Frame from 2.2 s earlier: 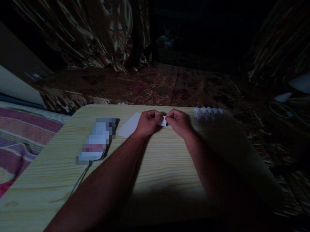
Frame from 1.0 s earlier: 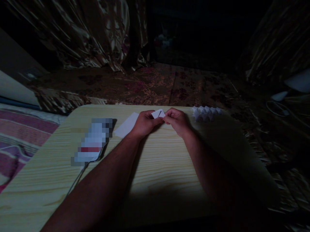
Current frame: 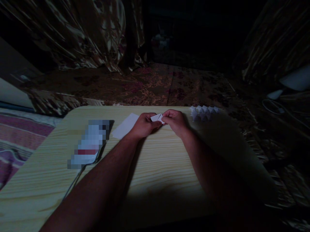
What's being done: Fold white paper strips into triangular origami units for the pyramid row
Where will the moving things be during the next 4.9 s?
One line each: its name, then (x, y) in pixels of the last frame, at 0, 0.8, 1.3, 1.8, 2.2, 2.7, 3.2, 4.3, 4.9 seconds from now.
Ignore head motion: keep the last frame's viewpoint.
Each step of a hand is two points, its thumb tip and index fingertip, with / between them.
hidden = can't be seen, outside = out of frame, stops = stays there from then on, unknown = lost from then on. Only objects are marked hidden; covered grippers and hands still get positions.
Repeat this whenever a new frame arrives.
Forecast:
left hand: (163, 124)/(160, 125) (162, 120)/(159, 122) (160, 119)/(158, 121) (161, 117)/(159, 120) (158, 116)/(156, 118) (157, 114)/(156, 116) (156, 112)/(155, 108) (156, 114)/(157, 109) (159, 116)/(159, 112)
right hand: (162, 119)/(163, 117) (162, 118)/(162, 118) (162, 118)/(162, 117) (162, 118)/(163, 117) (161, 118)/(162, 118) (162, 118)/(162, 119) (160, 122)/(160, 116) (159, 118)/(160, 116) (163, 111)/(164, 116)

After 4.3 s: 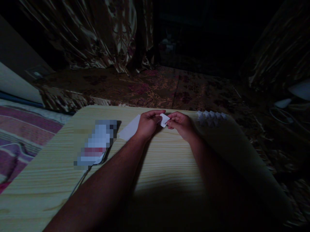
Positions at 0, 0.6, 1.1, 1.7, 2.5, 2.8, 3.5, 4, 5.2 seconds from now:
left hand: (164, 117)/(165, 112) (167, 119)/(166, 115) (165, 118)/(163, 116) (167, 117)/(166, 118) (166, 117)/(166, 118) (166, 117)/(165, 116) (169, 119)/(167, 117) (165, 115)/(163, 116) (166, 118)/(163, 120)
right hand: (167, 122)/(168, 119) (172, 114)/(171, 119) (165, 123)/(169, 114) (172, 116)/(170, 114) (174, 121)/(171, 118) (173, 117)/(170, 115) (171, 116)/(170, 119) (168, 119)/(169, 120) (168, 122)/(169, 124)

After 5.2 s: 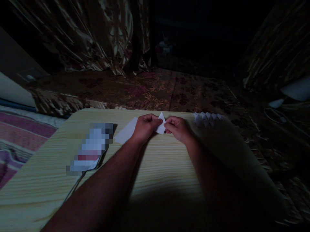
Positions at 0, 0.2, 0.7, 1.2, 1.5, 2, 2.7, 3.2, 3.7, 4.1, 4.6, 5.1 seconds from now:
left hand: (162, 120)/(160, 122) (161, 120)/(159, 122) (158, 118)/(156, 118) (163, 121)/(161, 122) (164, 121)/(161, 125) (160, 119)/(155, 113) (162, 121)/(160, 120) (164, 123)/(163, 121) (163, 121)/(162, 120) stops
right hand: (165, 125)/(166, 126) (165, 127)/(166, 128) (164, 129)/(165, 130) (166, 124)/(167, 126) (168, 121)/(169, 123) (163, 125)/(167, 115) (170, 117)/(169, 117) (170, 118)/(174, 117) (162, 125)/(168, 117) (168, 119)/(169, 112) (170, 119)/(168, 119) (170, 120)/(168, 118)

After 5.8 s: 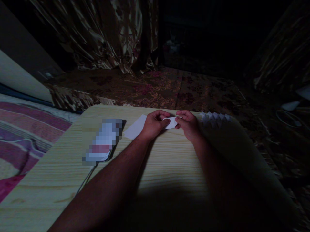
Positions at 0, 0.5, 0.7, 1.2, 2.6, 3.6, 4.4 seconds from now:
small folded white origami paper: (171, 123) (171, 127) (170, 124) (168, 122) (166, 129) (167, 129) (168, 131)
left hand: (171, 121)/(169, 116) (174, 122)/(171, 122) (172, 120)/(169, 120) (170, 117)/(167, 118) (168, 117)/(166, 118) (166, 116)/(165, 117) (169, 117)/(168, 119)
right hand: (176, 118)/(177, 114) (176, 118)/(175, 116) (178, 115)/(176, 113) (172, 121)/(172, 122) (172, 126)/(172, 128) stops

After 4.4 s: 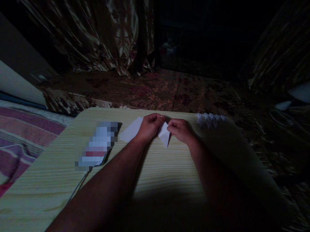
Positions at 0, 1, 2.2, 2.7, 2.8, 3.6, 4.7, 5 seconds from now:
small folded white origami paper: (164, 133) (165, 128) (165, 129) (163, 131) (163, 131) (163, 133) (166, 123) (166, 122)
right hand: (169, 128)/(169, 130) (169, 125)/(171, 127) (168, 124)/(169, 127) (166, 126)/(168, 129) (166, 126)/(168, 129) (165, 129)/(167, 132) (170, 120)/(171, 122) (173, 119)/(174, 120)

